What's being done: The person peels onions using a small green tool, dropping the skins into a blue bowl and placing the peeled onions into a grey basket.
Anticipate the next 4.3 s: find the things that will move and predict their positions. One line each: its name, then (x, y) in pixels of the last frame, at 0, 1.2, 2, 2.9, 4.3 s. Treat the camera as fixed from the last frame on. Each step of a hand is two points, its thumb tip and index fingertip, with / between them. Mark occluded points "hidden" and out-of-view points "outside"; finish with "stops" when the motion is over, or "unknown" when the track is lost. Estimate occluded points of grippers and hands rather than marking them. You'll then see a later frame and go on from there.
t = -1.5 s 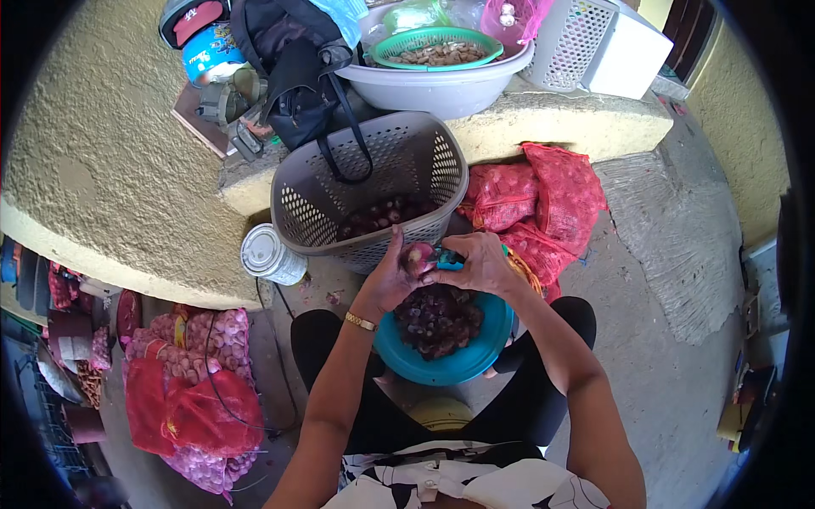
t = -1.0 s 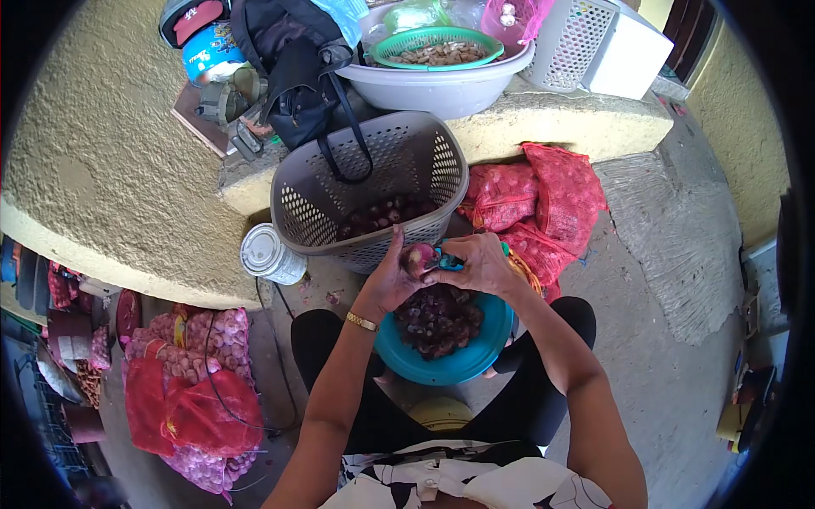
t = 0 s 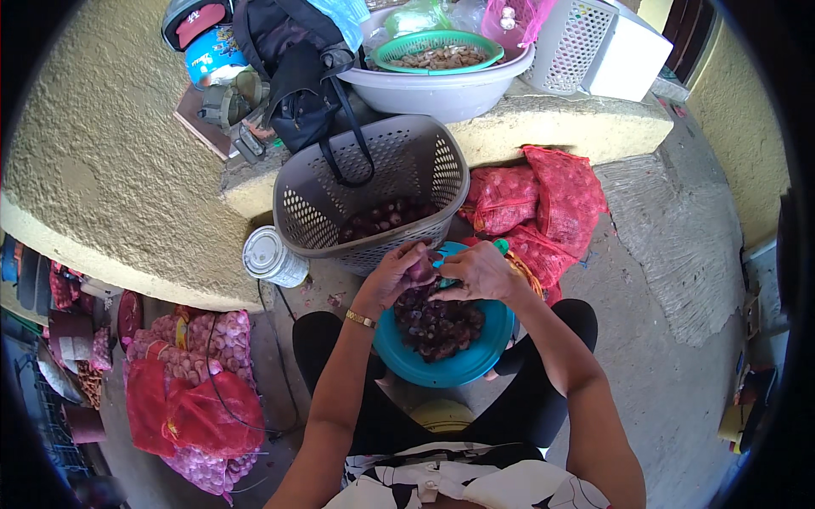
red onion: (419, 266) (415, 254) (417, 244) (410, 244) (405, 250)
small green-handled knife: (463, 263) (452, 251) (467, 259) (444, 268) (457, 255)
left hand: (422, 245)/(433, 242) (409, 238)/(415, 237) (434, 260)/(420, 233) (429, 258)/(409, 232) (410, 248)/(403, 229)
right hand: (436, 298)/(451, 275) (434, 256)/(435, 242) (444, 232)/(446, 244) (439, 277)/(449, 273) (447, 262)/(457, 249)

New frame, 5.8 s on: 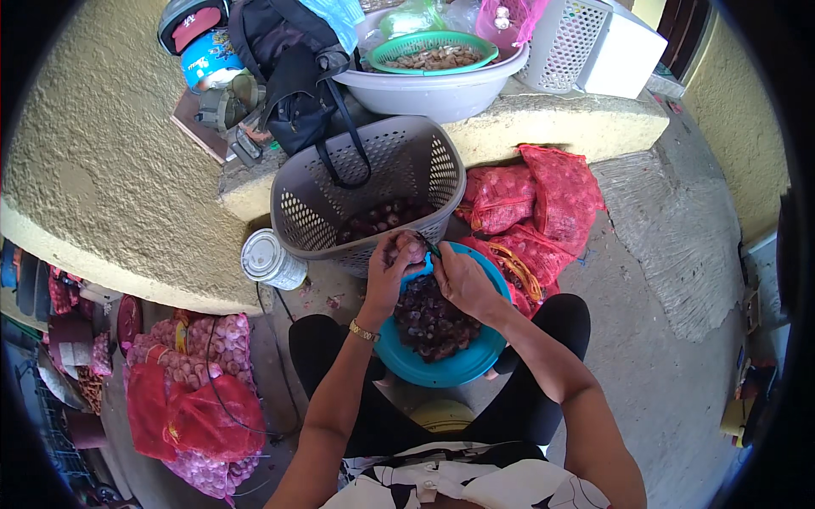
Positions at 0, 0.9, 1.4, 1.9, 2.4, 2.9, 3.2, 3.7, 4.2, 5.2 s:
red onion: (409, 248) (405, 257) (424, 256) (425, 252) (411, 249) (420, 253) (423, 255) (425, 260) (425, 269) (422, 262)
small green-handled knife: (441, 260) (450, 267) (461, 256) (463, 248) (466, 256) (453, 252) (454, 255) (453, 258) (456, 265) (459, 275)
left hand: (413, 246)/(412, 235) (396, 247)/(408, 248) (433, 274)/(422, 240) (437, 271)/(421, 234) (426, 269)/(410, 231) (430, 275)/(420, 233) (430, 281)/(424, 232) (432, 285)/(430, 235) (419, 264)/(429, 244) (409, 252)/(414, 240)
right hand: (434, 263)/(443, 259) (449, 278)/(456, 276) (438, 256)/(436, 247) (441, 251)/(441, 242) (451, 264)/(450, 257) (440, 262)/(445, 248) (435, 269)/(449, 248) (434, 270)/(449, 260) (437, 274)/(451, 265) (445, 297)/(448, 277)

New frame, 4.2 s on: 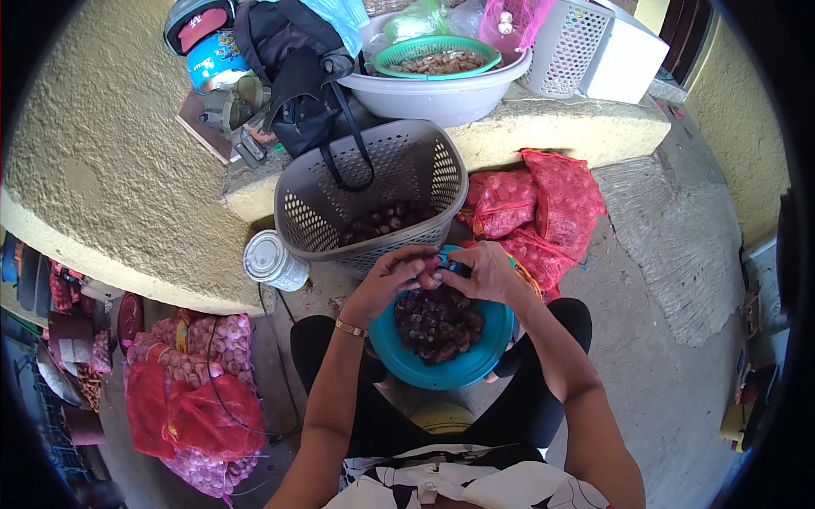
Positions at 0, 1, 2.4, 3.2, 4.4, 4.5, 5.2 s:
red onion: (428, 271) (424, 264) (428, 268) (421, 260) (426, 263) (426, 264) (419, 256)
small green-handled knife: (458, 267) (461, 277) (460, 266) (472, 281) (465, 272) (464, 273) (465, 285)
left hand: (422, 266)/(431, 247) (412, 254)/(417, 243) (422, 262)/(429, 249) (410, 246)/(419, 243) (418, 252)/(426, 249) (417, 252)/(425, 249) (403, 238)/(421, 238)
right hand: (439, 275)/(453, 268) (447, 299)/(450, 279) (439, 282)/(456, 264) (437, 309)/(456, 292) (438, 281)/(456, 272) (437, 285)/(455, 276) (448, 306)/(454, 289)

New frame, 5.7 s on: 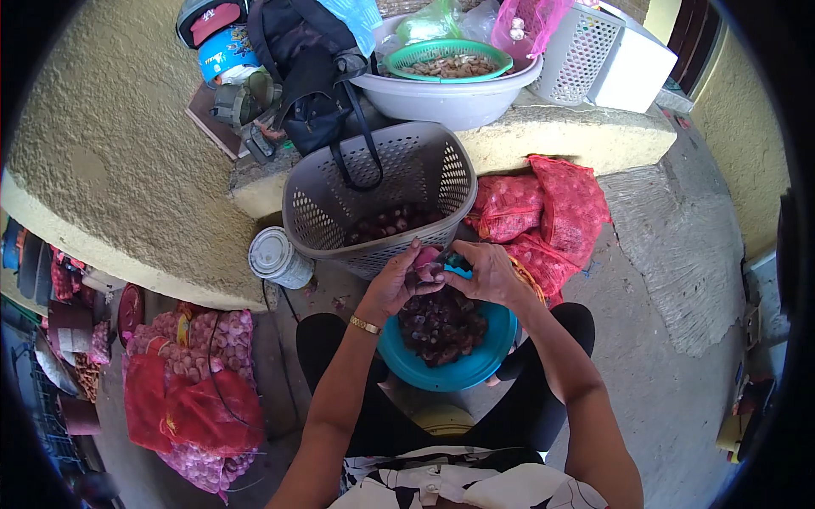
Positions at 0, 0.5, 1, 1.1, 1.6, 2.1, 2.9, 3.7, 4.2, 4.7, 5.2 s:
red onion: (428, 263) (427, 261) (429, 262) (431, 261) (411, 249) (421, 251) (408, 243) (428, 256) (427, 250) (426, 243) (424, 241)
small green-handled knife: (457, 263) (458, 268) (460, 269) (461, 269) (471, 284) (461, 259) (465, 254) (463, 255) (471, 270) (471, 263) (462, 252)
left hand: (412, 240)/(436, 252) (413, 241)/(437, 251) (414, 243)/(436, 252) (417, 245)/(436, 249) (388, 230)/(418, 240) (397, 236)/(421, 238) (386, 230)/(418, 233) (406, 239)/(441, 256) (446, 274)/(412, 220) (436, 261)/(416, 226) (434, 258)/(416, 220)
right hand: (445, 276)/(461, 260) (445, 277)/(454, 261) (443, 281)/(464, 269) (444, 280)/(465, 269) (455, 306)/(463, 289) (441, 271)/(448, 257) (446, 273)/(456, 245) (438, 270)/(441, 249) (439, 249)/(442, 263) (438, 250)/(436, 247) (434, 259)/(437, 241)

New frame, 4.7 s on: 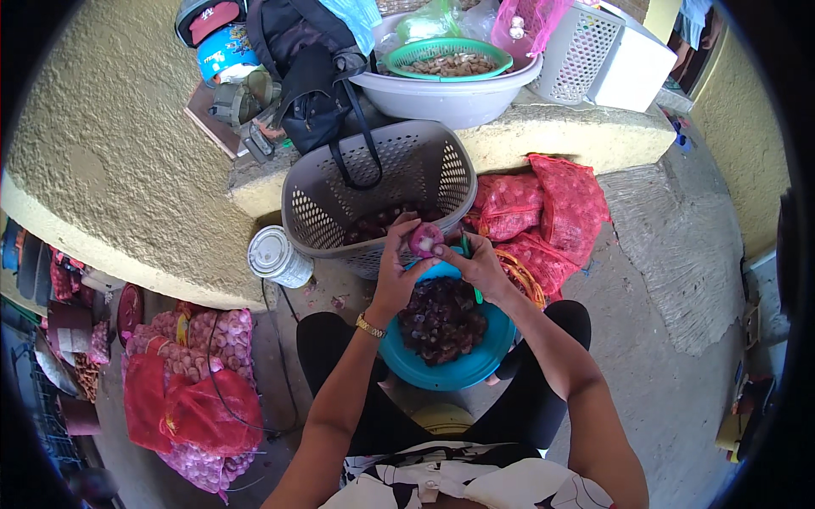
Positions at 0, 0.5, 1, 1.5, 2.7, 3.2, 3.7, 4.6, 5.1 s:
red onion: (425, 242) (423, 240) (423, 241) (429, 244) (432, 247) (433, 249) (425, 243) (435, 250) (438, 255)
small green-handled knife: (470, 262) (462, 251) (478, 242) (468, 244) (498, 250) (478, 251) (478, 267) (473, 251) (468, 248)
left hand: (435, 260)/(415, 225) (433, 257)/(414, 219) (433, 261)/(416, 225) (437, 264)/(424, 227) (436, 265)/(424, 229) (440, 268)/(429, 233) (434, 263)/(418, 224) (424, 256)/(432, 231) (421, 249)/(442, 240)
right hand: (437, 249)/(434, 246) (433, 258)/(436, 240) (465, 227)/(463, 220) (455, 242)/(453, 231) (467, 253)/(467, 242) (449, 254)/(453, 247) (457, 286)/(457, 276) (451, 268)/(456, 241) (448, 274)/(466, 244)

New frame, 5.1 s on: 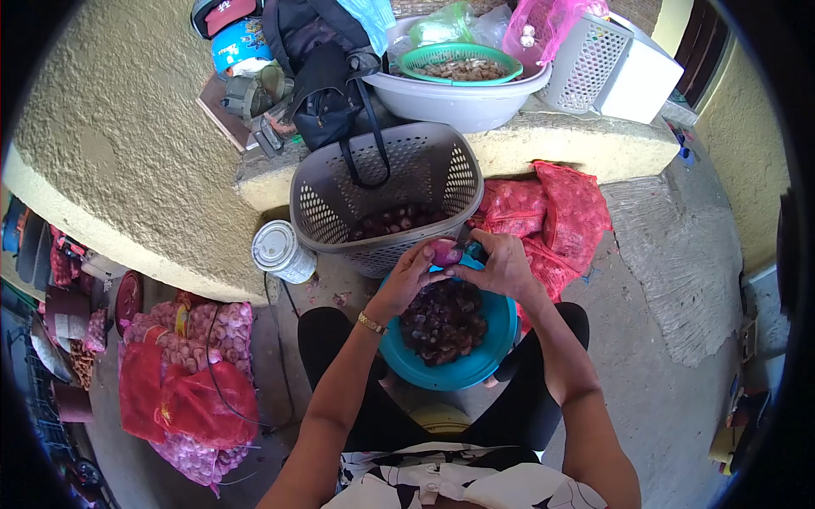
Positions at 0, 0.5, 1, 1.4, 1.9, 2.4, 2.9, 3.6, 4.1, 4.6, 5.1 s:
left hand: (428, 247)/(448, 239) (429, 248)/(451, 252) (431, 246)/(452, 261) (428, 248)/(451, 255) (427, 250)/(444, 238) (436, 261)/(437, 232) (441, 277)/(442, 236) (448, 277)/(435, 237) (451, 276)/(435, 238) (451, 278)/(440, 237) (448, 277)/(447, 236)
right hand: (453, 272)/(471, 244) (448, 283)/(473, 253) (448, 288)/(471, 255) (447, 284)/(470, 253) (452, 269)/(469, 248) (451, 269)/(469, 250) (448, 275)/(461, 252) (447, 269)/(452, 251) (452, 260)/(450, 262) (454, 267)/(456, 259) (456, 266)/(455, 256)

